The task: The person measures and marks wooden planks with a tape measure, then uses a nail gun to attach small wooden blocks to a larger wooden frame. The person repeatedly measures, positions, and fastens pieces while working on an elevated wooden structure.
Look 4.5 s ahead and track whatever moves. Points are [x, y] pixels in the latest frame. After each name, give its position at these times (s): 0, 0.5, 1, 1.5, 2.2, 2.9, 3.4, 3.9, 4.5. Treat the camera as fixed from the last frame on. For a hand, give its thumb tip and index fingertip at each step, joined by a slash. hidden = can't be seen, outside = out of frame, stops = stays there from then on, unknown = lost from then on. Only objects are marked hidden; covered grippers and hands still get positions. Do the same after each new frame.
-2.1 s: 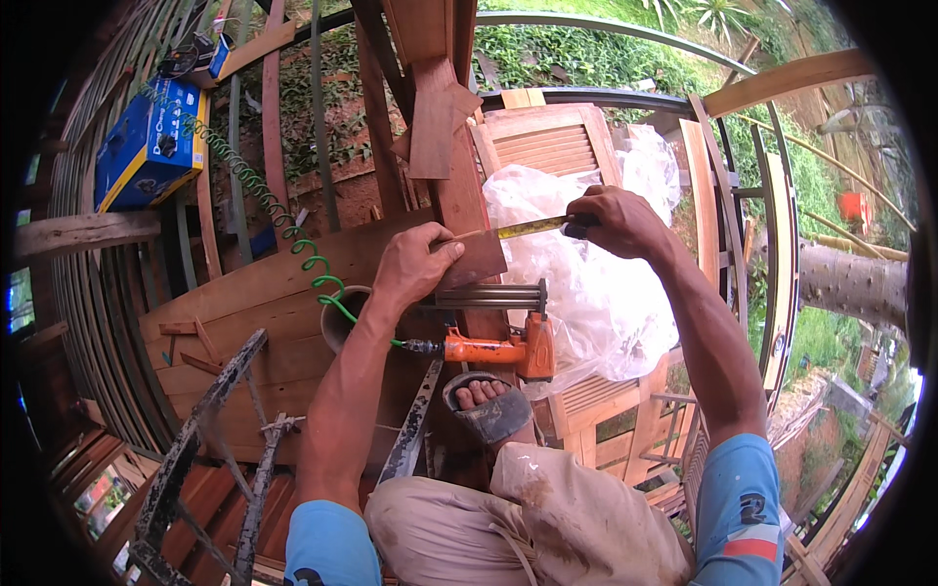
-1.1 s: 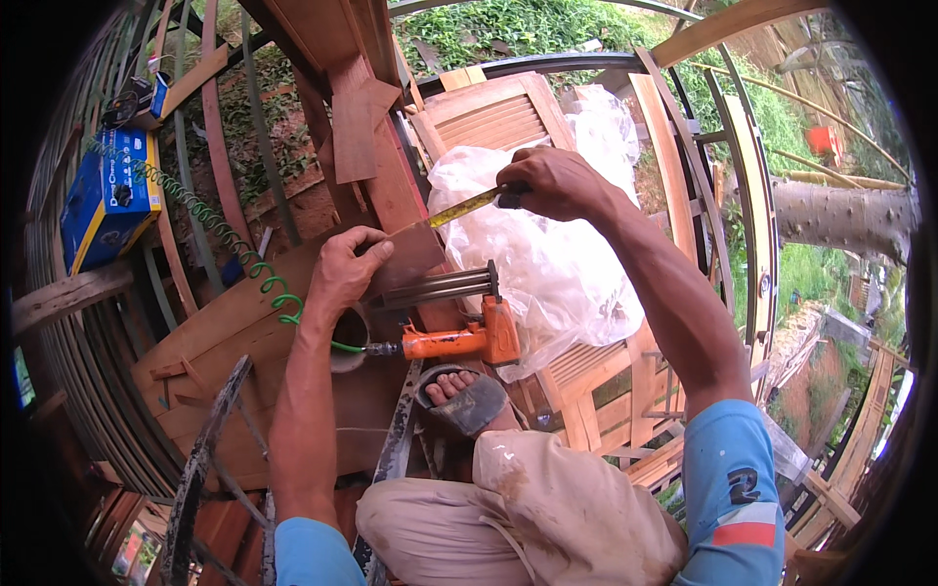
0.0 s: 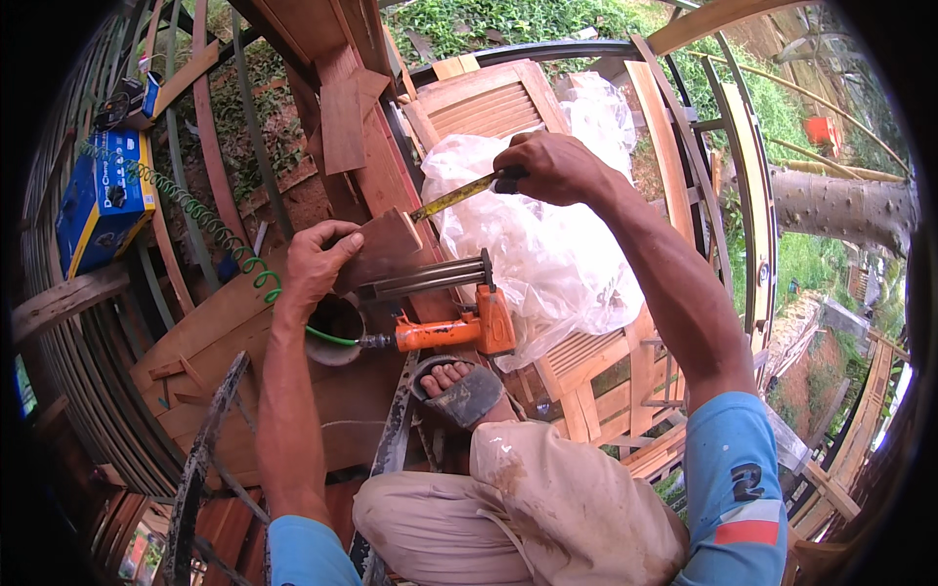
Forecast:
black tape measure: [509, 177] [510, 178] [509, 181] [509, 183] [486, 180] [481, 180] [486, 178] [492, 180] [494, 190]
small wooden plank with block: [378, 248] [384, 250] [390, 248] [390, 246] [393, 255] [392, 249] [393, 245] [398, 248] [401, 255]
left hand: [361, 237]/[359, 234] [367, 238]/[366, 238] [371, 235]/[369, 235] [370, 232]/[366, 232] [374, 247]/[365, 242] [377, 238]/[375, 232] [378, 239]/[375, 231] [384, 241]/[381, 231] [388, 247]/[384, 236]
right hand: [504, 181]/[508, 176] [504, 183]/[511, 177] [506, 186]/[507, 179] [508, 186]/[507, 179] [479, 184]/[481, 174] [473, 184]/[478, 175] [483, 184]/[479, 172] [490, 184]/[484, 173] [487, 196]/[487, 183]

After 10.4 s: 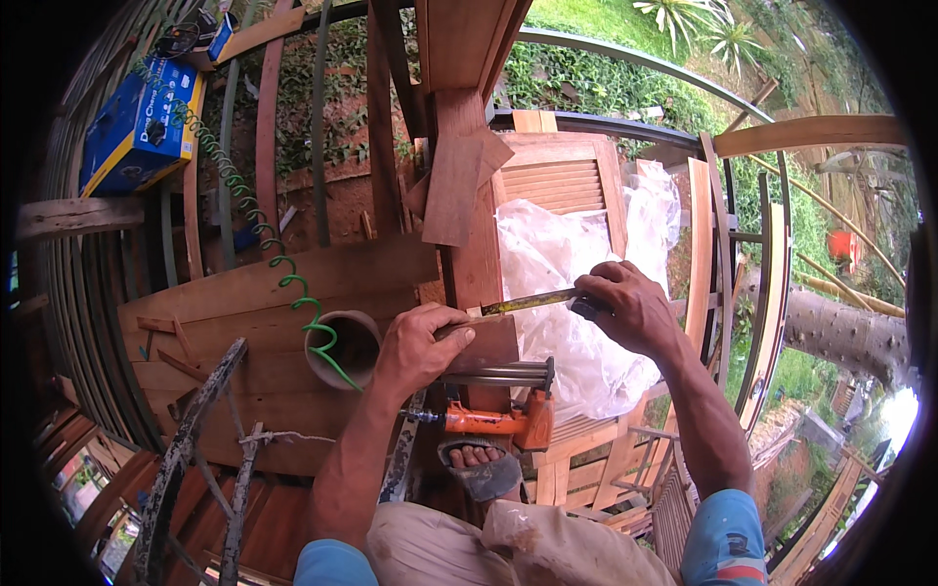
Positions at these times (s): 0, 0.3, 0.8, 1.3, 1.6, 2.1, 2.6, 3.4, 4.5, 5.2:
black tape measure: [589, 303] [582, 302] [608, 316] [500, 250] [480, 231] [475, 252] stops
small wooden plank with block: [481, 340] [480, 341] [480, 336] [483, 330] [480, 329] [477, 326] [473, 321] [475, 314] stops
orange nail gun with green hose: [509, 409] [509, 409] [509, 409] [509, 409] [509, 409] [509, 409] [509, 409] [525, 389] [604, 402] [587, 474]
small black glue bottle with white tip: hidden hidden hidden hidden hidden hidden [526, 446] [551, 366] [643, 360] [624, 372]
left hand: [470, 333]/[465, 319] [470, 333]/[464, 319] [469, 326]/[462, 312] [472, 319]/[464, 306] [472, 317]/[464, 302] [468, 314]/[459, 302] [464, 311]/[458, 302] [466, 304]/[461, 291] stops
right hand: [586, 305]/[581, 290] [579, 305]/[576, 286] [605, 295]/[587, 289] [478, 270]/[497, 227] [460, 253]/[481, 208] [491, 245]/[513, 200] [524, 447]/[520, 443] [554, 368]/[537, 353] [642, 352]/[628, 349] [602, 418]/[594, 416]

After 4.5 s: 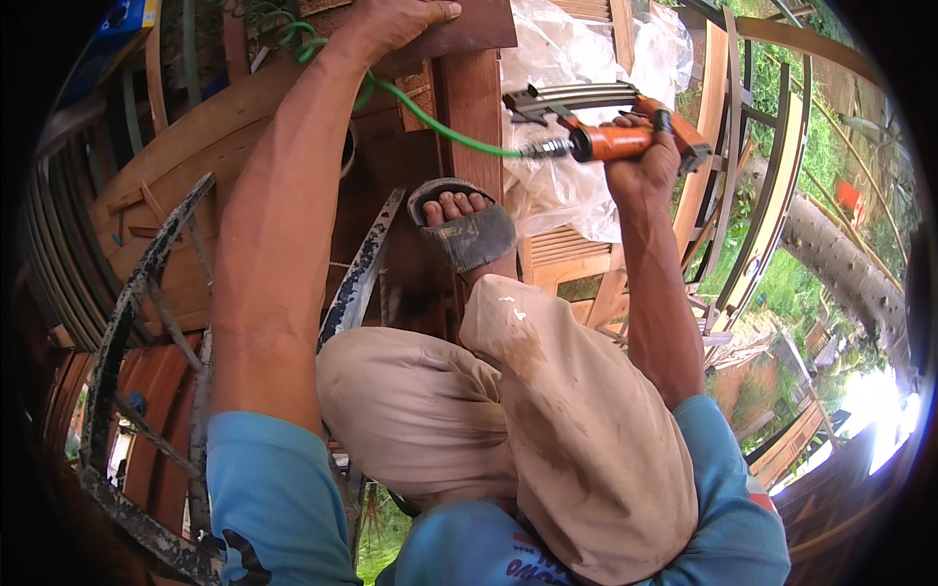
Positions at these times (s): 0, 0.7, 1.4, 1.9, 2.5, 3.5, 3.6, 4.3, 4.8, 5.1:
small wooden plank with block: [462, 26] [461, 27] [457, 31] [457, 31] [459, 32] [452, 42] [451, 43] [464, 34] [458, 108] [450, 107]
orange nail gun with green hose: [623, 127] [636, 100] [644, 116] [646, 117] [641, 111] [560, 8] [557, 9] [637, 40] [675, 133] [669, 141]
small black glue bottle with white tip: [661, 122] [643, 115] [618, 108] [614, 108] [610, 104] [520, 39] [519, 39] [599, 50] [660, 132] [646, 141]
left hand: [451, 11]/[448, 3] [453, 10]/[449, 4] [450, 13]/[449, 6] [452, 12]/[449, 6] [452, 13]/[452, 6] [458, 13]/[451, 7] [459, 14]/[452, 8] [459, 15]/[455, 7] [437, 126]/[441, 93] [426, 140]/[426, 119]
right hand: [660, 112]/[643, 106] [628, 122]/[615, 126] [620, 135]/[609, 121] [615, 133]/[603, 118] [613, 127]/[601, 118] [520, 31]/[528, 24] [518, 29]/[528, 19] [609, 59]/[608, 76] [660, 146]/[651, 136] [648, 156]/[639, 145]

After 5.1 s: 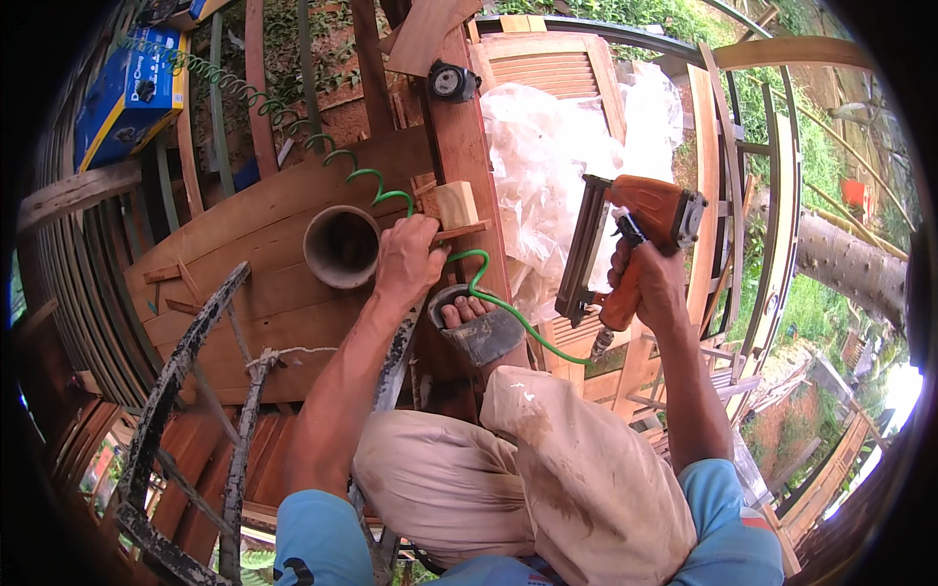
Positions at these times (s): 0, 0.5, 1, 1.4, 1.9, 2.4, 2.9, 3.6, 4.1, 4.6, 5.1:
small wooden plank with block: [457, 218] [468, 236] [477, 252] [476, 255] [475, 262] [461, 254] [440, 244] [443, 244] [423, 228] [403, 221] [382, 253]
orange nail gun with green hose: [633, 234] [618, 241] [619, 242] [616, 243] [612, 240] [611, 241] [610, 240] [608, 242] [608, 240] [548, 198] [507, 176]
small black glue bottle with white tip: [627, 227] [611, 241] [612, 238] [610, 238] [602, 236] [601, 236] [598, 237] [598, 236] [596, 235] [542, 207] [511, 177]
left hand: [439, 249]/[437, 231] [439, 258]/[447, 237] [441, 268]/[451, 244] [448, 278]/[459, 253] [468, 297]/[475, 257] [440, 279]/[464, 260] [399, 239]/[443, 254] [405, 227]/[463, 259] [381, 214]/[448, 245] [348, 207]/[445, 205] [299, 269]/[468, 219]
right hand: [630, 241]/[622, 231] [608, 240]/[605, 241] [611, 241]/[607, 237] [609, 240]/[605, 236] [604, 245]/[600, 238] [603, 245]/[599, 239] [601, 245]/[597, 240] [600, 246]/[596, 238] [596, 236]/[593, 239] [550, 216]/[541, 208] [508, 176]/[504, 179]

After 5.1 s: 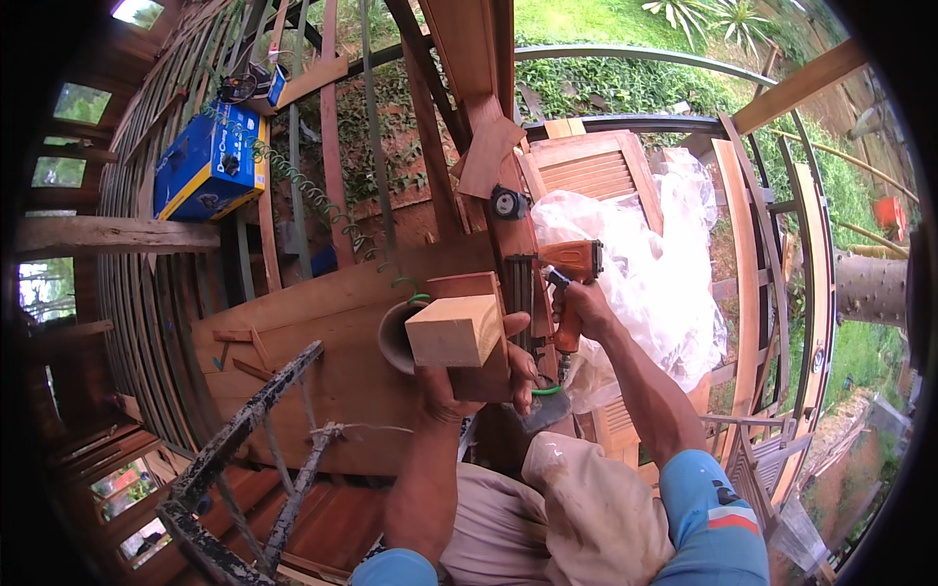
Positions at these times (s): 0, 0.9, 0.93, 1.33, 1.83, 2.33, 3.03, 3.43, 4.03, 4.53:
small wooden plank with block: [462, 334] [483, 341] [483, 341] [499, 332] [504, 327] [496, 318] [484, 321] [522, 344] [533, 377] [537, 390]
orange nail gun with green hose: [554, 278] [556, 290] [556, 290] [560, 284] [569, 293] [556, 305] hidden hidden hidden hidden
small black glue bottle with white tip: [557, 278] [543, 313] [543, 312] [553, 313] [557, 311] [561, 305] [539, 358] [517, 366] [539, 407] [537, 421]
left hand: [403, 340]/[521, 312] [457, 348]/[498, 335] [460, 350]/[497, 334] [487, 361]/[476, 312] [488, 350]/[487, 315] [475, 332]/[491, 322] [475, 324]/[485, 327] [511, 334]/[529, 349] [531, 397]/[537, 389] [516, 432]/[534, 384]
right hand: [554, 278]/[552, 281] [542, 313]/[548, 328] [542, 316]/[548, 328] [547, 309]/[552, 325] [553, 318]/[554, 329] [559, 314]/[558, 326] [537, 356]/[546, 310] [525, 363]/[537, 319] [543, 406]/[559, 365] [552, 420]/[551, 371]

